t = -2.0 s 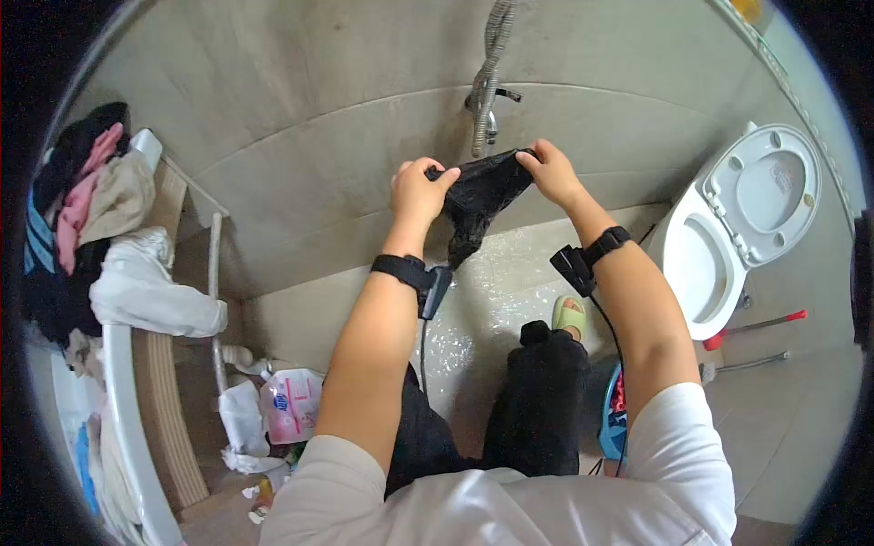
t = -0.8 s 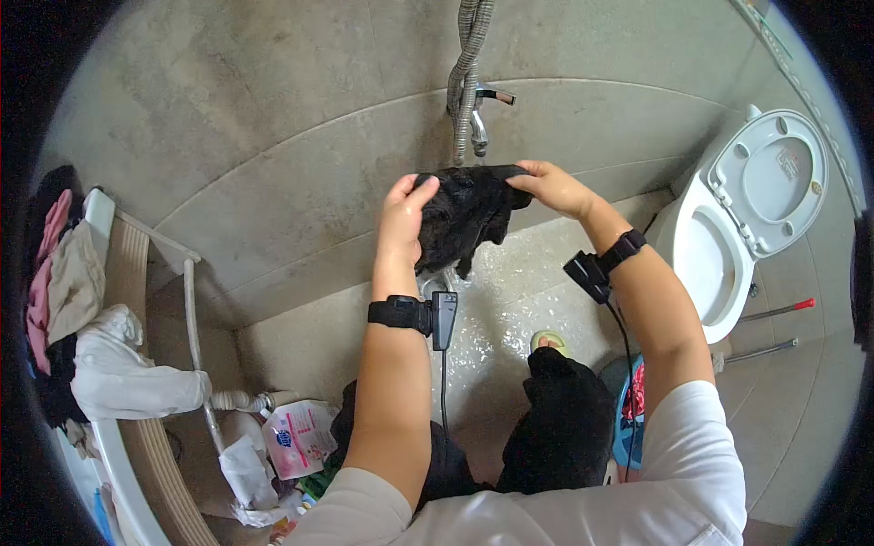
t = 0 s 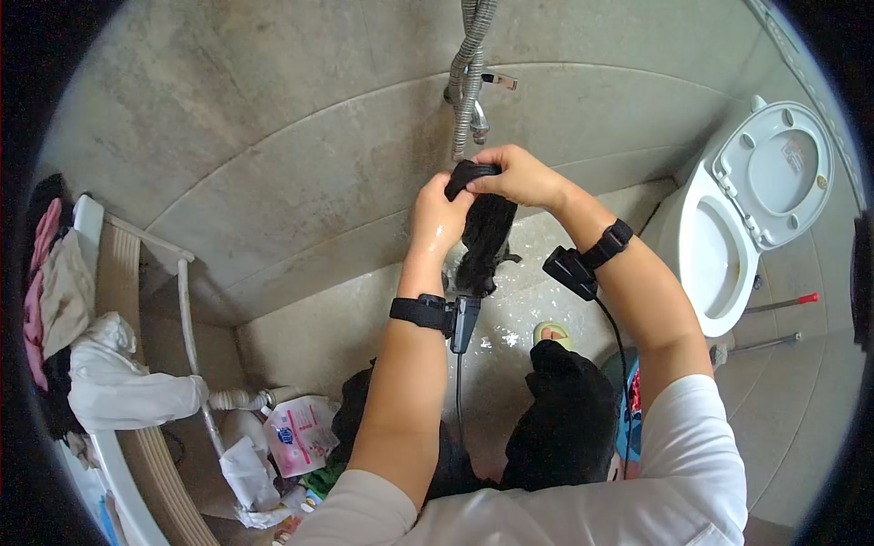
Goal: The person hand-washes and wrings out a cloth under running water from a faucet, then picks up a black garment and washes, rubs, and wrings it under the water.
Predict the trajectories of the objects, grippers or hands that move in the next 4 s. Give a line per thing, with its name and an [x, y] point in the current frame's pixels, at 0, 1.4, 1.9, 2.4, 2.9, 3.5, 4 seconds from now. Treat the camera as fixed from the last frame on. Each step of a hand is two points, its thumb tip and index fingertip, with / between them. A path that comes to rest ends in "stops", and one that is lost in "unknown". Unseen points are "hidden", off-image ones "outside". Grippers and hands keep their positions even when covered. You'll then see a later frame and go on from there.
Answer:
black underwear: [485, 225] [480, 216] [482, 206] [464, 224] [481, 232] [484, 225] [480, 213]
left hand: [474, 190]/[458, 169] [404, 166]/[416, 164] [450, 167]/[457, 177] [429, 192]/[456, 184] [441, 184]/[461, 182] [442, 175]/[451, 174] [456, 168]/[465, 178]
right hand: [470, 188]/[466, 179] [502, 207]/[497, 185] [474, 154]/[462, 148] [420, 199]/[441, 203] [450, 186]/[457, 181] [468, 170]/[467, 165] [458, 150]/[469, 156]

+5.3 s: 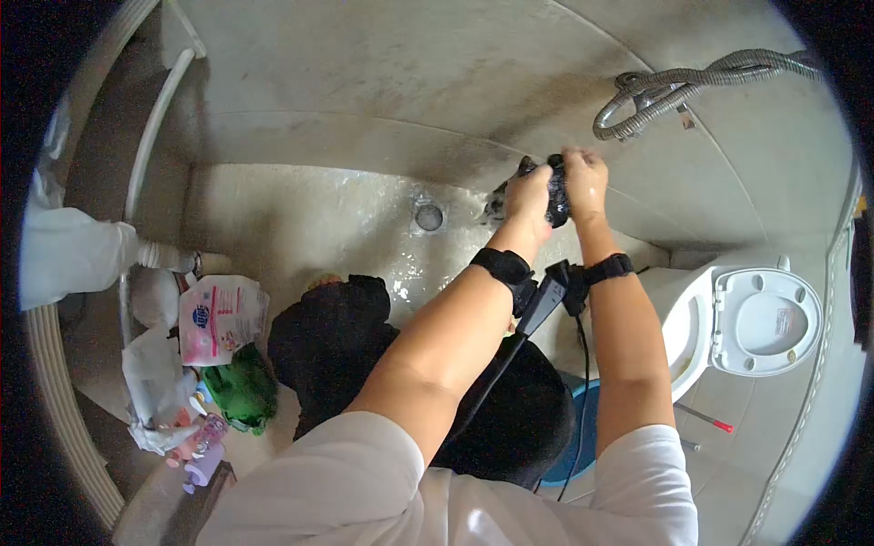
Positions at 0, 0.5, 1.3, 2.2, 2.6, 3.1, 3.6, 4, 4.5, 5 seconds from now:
black underwear: [553, 194] [489, 180] [561, 191] [542, 209] [547, 202] [554, 209] [588, 180] [564, 164] [548, 207] [543, 195]
left hand: [549, 161]/[552, 164] [527, 156]/[543, 166] [602, 200]/[603, 210] [528, 148]/[538, 152] [536, 164]/[534, 163] [549, 169]/[547, 172] [593, 205]/[588, 166] [555, 162]/[549, 149] [550, 150]/[558, 159] [540, 140]/[560, 156]
right hand: [566, 146]/[564, 153] [497, 169]/[509, 180] [575, 172]/[566, 174] [542, 141]/[543, 154] [558, 168]/[558, 150] [568, 155]/[559, 170] [604, 131]/[587, 132] [620, 137]/[610, 126] [556, 138]/[554, 152] [533, 157]/[544, 159]

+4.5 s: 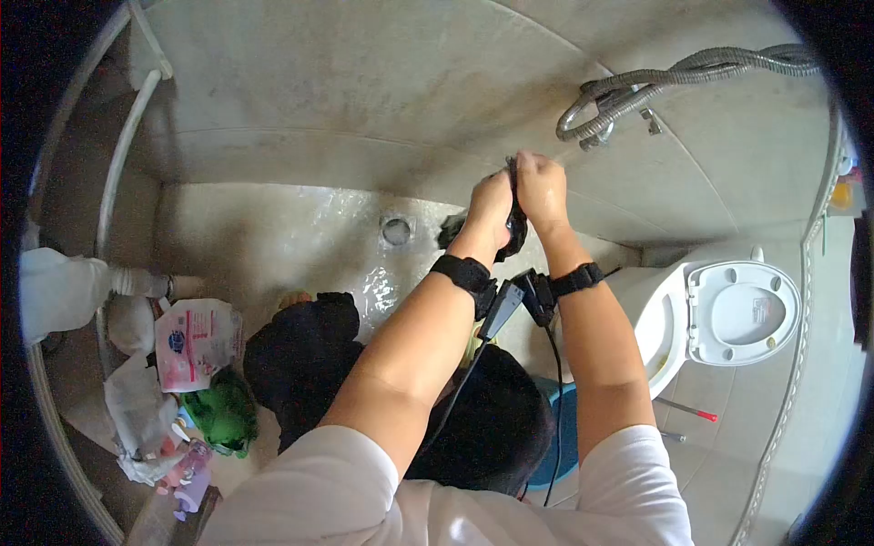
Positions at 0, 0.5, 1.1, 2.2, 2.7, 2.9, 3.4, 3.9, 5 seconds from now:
black underwear: [513, 218] [508, 207] [522, 201] [534, 194] [533, 180] [537, 197] [529, 191] [535, 196] [519, 198]
left hand: [514, 162]/[523, 169] [504, 152]/[525, 167] [539, 167]/[525, 176] [523, 147]/[517, 128] [520, 134]/[522, 112] [508, 122]/[514, 102] [523, 132]/[527, 115] [519, 117]/[517, 99] [477, 95]/[478, 77]
right hand: [521, 149]/[519, 163] [497, 171]/[508, 172] [542, 199]/[545, 207] [586, 215]/[585, 204] [572, 241]/[576, 232] [583, 202]/[567, 207] [547, 191]/[539, 191] [552, 209]/[566, 196] [590, 262]/[595, 237]

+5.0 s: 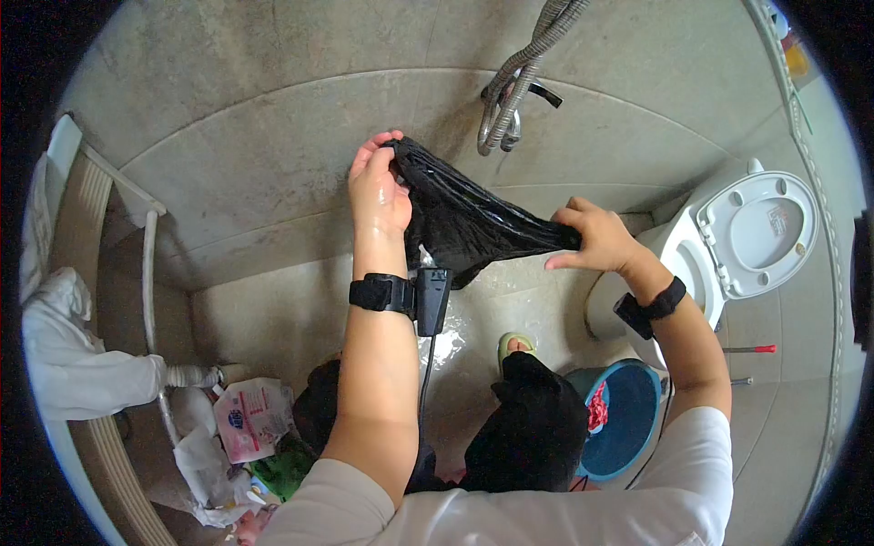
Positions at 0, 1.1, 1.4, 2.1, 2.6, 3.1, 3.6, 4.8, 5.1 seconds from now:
black underwear: [462, 218] [479, 237] [471, 218] [478, 222] [497, 221] [453, 218] [473, 224] [476, 206] [473, 226]
left hand: [392, 148]/[387, 133] [470, 180]/[484, 185] [449, 175]/[457, 175] [455, 155]/[464, 162] [446, 155]/[496, 176] [442, 184]/[460, 191] [458, 196]/[462, 194] [432, 191]/[461, 204] [439, 190]/[450, 192]
right hand: [553, 248]/[555, 223] [466, 168]/[477, 165] [462, 181]/[469, 178] [492, 215]/[498, 202] [487, 177]/[482, 177] [428, 210]/[446, 214] [475, 201]/[471, 200] [481, 196]/[478, 203] [475, 241]/[478, 240]

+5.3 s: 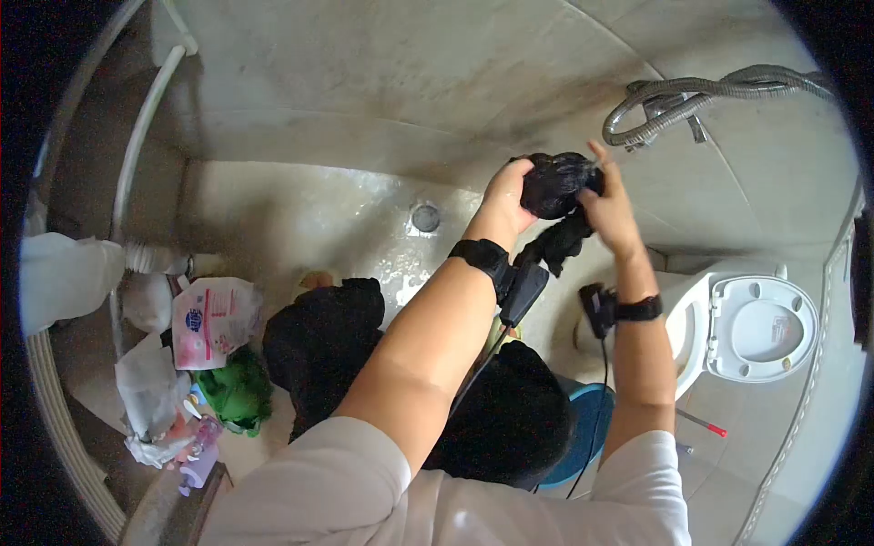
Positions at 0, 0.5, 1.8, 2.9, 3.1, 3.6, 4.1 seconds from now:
left hand: [536, 154]/[545, 156] [540, 154]/[545, 155] [499, 135]/[482, 127] [554, 169]/[574, 185] [549, 174]/[570, 192] [544, 147]/[560, 159] [567, 162]/[551, 154]
right hand: [583, 185]/[581, 155] [551, 129]/[555, 137] [576, 216]/[583, 210] [591, 162]/[562, 162] [591, 162]/[557, 155] [566, 163]/[569, 169] [575, 168]/[551, 162]

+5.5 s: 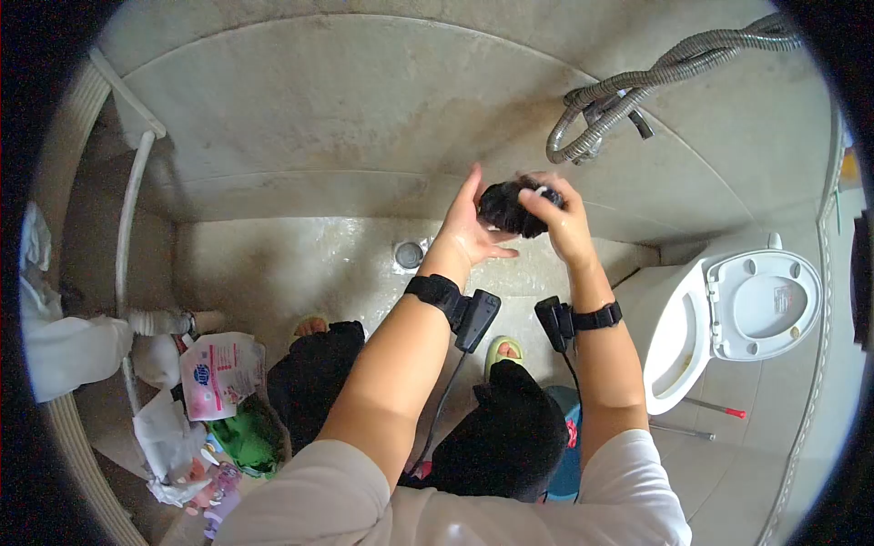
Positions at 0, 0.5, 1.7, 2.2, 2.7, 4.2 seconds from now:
left hand: [482, 163]/[509, 184] [511, 171]/[506, 172] [503, 177]/[506, 178] [526, 185]/[520, 171] [511, 173]/[513, 170] [520, 275]/[525, 272]
right hand: [524, 192]/[527, 180] [542, 166]/[521, 169] [536, 178]/[528, 179] [544, 181]/[518, 179] [553, 175]/[535, 173] [492, 196]/[496, 202]

